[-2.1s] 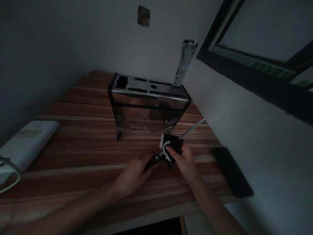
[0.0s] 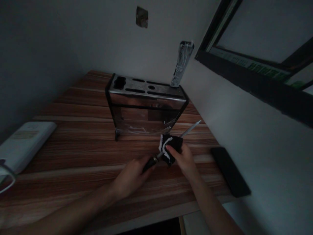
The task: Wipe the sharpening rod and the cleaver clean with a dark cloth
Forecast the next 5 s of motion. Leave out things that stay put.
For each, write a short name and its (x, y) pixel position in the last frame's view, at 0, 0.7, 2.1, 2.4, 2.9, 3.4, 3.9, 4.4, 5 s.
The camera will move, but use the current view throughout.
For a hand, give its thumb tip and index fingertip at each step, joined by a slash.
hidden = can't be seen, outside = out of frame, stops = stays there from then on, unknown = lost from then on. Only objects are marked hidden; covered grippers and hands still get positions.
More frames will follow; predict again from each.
sharpening rod with black handle: (171, 146) (173, 142) (172, 153) (174, 155) (171, 150) (174, 141) (174, 142) (171, 145) (173, 150)
dark cloth with white trim: (171, 148) (163, 153) (198, 137) (204, 136) (186, 139) (164, 152) (163, 153) (168, 149) (190, 139)
right hand: (166, 147)/(166, 144) (157, 157)/(158, 153) (203, 134)/(201, 131) (211, 134)/(208, 132) (192, 135)/(189, 132) (158, 153)/(159, 151) (156, 156)/(159, 151) (164, 147)/(164, 145) (191, 134)/(190, 132)

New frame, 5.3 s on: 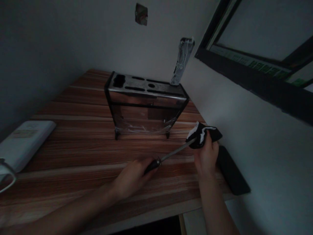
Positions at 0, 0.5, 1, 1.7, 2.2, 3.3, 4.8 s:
sharpening rod with black handle: (174, 153) (174, 155) (173, 152) (174, 140) (174, 141) (172, 147) (171, 144)
dark cloth with white trim: (203, 134) (208, 135) (199, 134) (166, 149) (164, 152) (186, 139) (169, 149)
right hand: (208, 132)/(206, 128) (215, 133)/(212, 130) (204, 131)/(202, 130) (162, 149)/(162, 147) (157, 155)/(159, 150) (187, 134)/(184, 133) (163, 148)/(164, 145)

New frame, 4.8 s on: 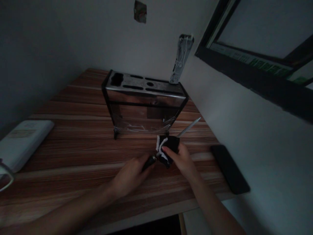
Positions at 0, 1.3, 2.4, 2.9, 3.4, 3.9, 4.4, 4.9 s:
sharpening rod with black handle: (171, 144) (170, 144) (173, 151) (174, 155) (173, 151) (168, 147) (173, 140) (173, 139)
dark cloth with white trim: (168, 148) (170, 146) (199, 135) (213, 134) (203, 134) (177, 142) (163, 152) (165, 150)
right hand: (162, 148)/(163, 145) (167, 143)/(166, 143) (202, 131)/(201, 128) (217, 131)/(214, 131) (205, 130)/(203, 128) (174, 138)/(173, 136) (156, 154)/(158, 149) (160, 148)/(160, 148)

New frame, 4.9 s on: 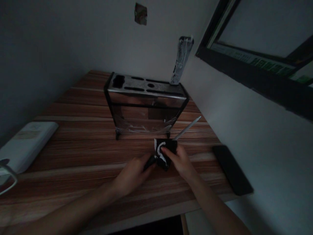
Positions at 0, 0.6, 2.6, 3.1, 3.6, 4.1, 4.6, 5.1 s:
sharpening rod with black handle: (175, 140) (174, 147) outside outside outside outside (155, 56) (152, 81)
dark cloth with white trim: (166, 151) (192, 136) (163, 158) (161, 161) stops
right hand: (161, 148)/(161, 149) (194, 131)/(193, 129) (171, 142)/(165, 145) (166, 155)/(161, 147) stops

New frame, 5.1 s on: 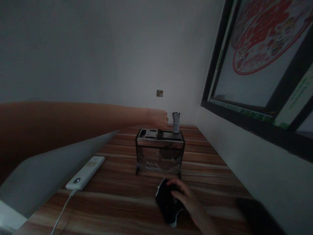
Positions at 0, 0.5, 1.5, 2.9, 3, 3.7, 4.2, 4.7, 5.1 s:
dark cloth with white trim: (169, 201) (168, 201) (169, 199) (164, 196) (165, 196) (165, 199) stops
steel cleaver with wrapped handle: (176, 127) (176, 127) (176, 127) (176, 127) (176, 127) (179, 121) (181, 118) (177, 117) (199, 97)
left hand: (160, 125)/(159, 129) (163, 127)/(162, 131) (159, 190)/(164, 193) (158, 187)/(161, 178) stops
right hand: (173, 194)/(168, 185) (173, 193)/(169, 186) (172, 192)/(168, 184) (174, 128)/(169, 126) (172, 129)/(168, 128) (174, 130)/(175, 131) (175, 127)/(176, 128) (182, 104)/(183, 107) (216, 81)/(215, 86)

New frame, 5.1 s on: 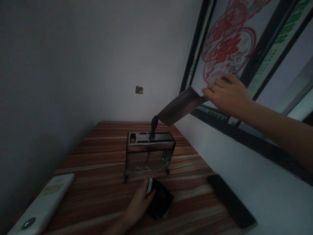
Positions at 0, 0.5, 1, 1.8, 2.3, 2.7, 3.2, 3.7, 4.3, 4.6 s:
dark cloth with white trim: (159, 198) (159, 197) (155, 194) (150, 192) (150, 194) (158, 208) (157, 207) (160, 208) (169, 210) (170, 212)
steel cleaver with wrapped handle: (190, 102) (239, 145) (183, 201) (174, 201) (170, 199) (162, 181) (155, 182) (149, 180) (155, 182) (159, 181)
left hand: (153, 190)/(153, 179) (154, 189)/(154, 181) (152, 185)/(153, 182) (150, 183)/(148, 178) (152, 207)/(147, 210) (161, 218)/(171, 208) (161, 212)/(169, 205) (160, 211)/(168, 205) (160, 225)/(169, 223) (162, 230)/(173, 222)
right hand: (209, 92)/(204, 95) (265, 166)/(261, 156) (198, 232)/outside (189, 228)/outside (182, 233)/outside (175, 234)/outside (169, 226)/(169, 227) (168, 232)/(166, 226) (172, 232)/(168, 219) (174, 231)/(169, 217)

